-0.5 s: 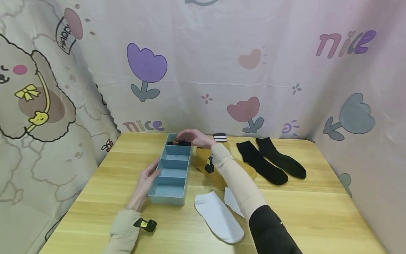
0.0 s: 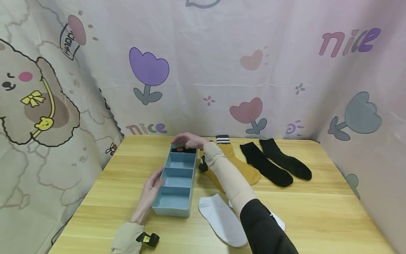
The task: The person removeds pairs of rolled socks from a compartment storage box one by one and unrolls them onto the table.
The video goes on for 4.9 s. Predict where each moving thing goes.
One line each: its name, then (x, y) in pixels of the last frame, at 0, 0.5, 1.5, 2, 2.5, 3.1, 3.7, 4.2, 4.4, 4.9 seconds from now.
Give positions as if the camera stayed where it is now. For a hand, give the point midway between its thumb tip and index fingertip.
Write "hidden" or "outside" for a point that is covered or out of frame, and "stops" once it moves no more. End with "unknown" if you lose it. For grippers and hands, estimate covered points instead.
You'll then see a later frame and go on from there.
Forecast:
brown sock with orange marks: (183, 150) (182, 150) (183, 150) (184, 146) (207, 161) (271, 196) (289, 204) (290, 205) (291, 205) (294, 205)
left hand: (158, 174) (158, 175) (158, 175) (158, 174) (155, 172) (155, 167) (263, 199) (276, 202) (277, 203) (279, 205)
right hand: (174, 146) (175, 152) (174, 154) (175, 144) (199, 159) (263, 193) (284, 201) (285, 201) (286, 201) (297, 202)

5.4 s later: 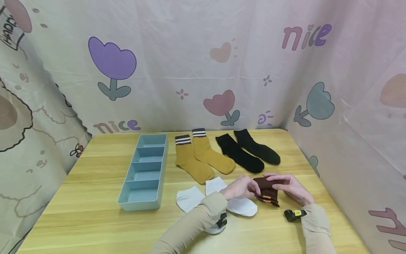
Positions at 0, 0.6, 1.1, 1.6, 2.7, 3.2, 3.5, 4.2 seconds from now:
brown sock with orange marks: (266, 191) (267, 194) (269, 193) (269, 190) (274, 188) (270, 185) (265, 182) (263, 183)
left hand: (255, 198) (257, 198) (261, 201) (261, 201) (266, 200) (257, 192) (249, 188) (243, 184)
right hand: (268, 184) (267, 184) (266, 180) (265, 174) (275, 171) (276, 176) (274, 173) (270, 173)

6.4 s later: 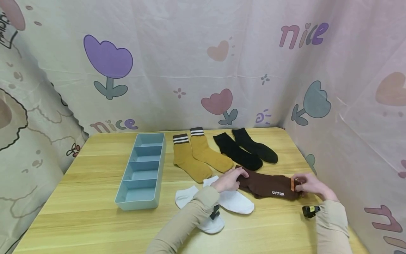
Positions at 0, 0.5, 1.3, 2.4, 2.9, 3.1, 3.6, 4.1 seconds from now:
brown sock with orange marks: (268, 185) (267, 188) (265, 188) (265, 185) (262, 192) (262, 192) (265, 188) (279, 183)
left hand: (240, 182) (238, 181) (237, 181) (238, 177) (235, 171) (234, 168) (235, 163) (246, 165)
right hand: (292, 189) (297, 199) (283, 191) (285, 193) (289, 204) (289, 204) (296, 201) (307, 184)

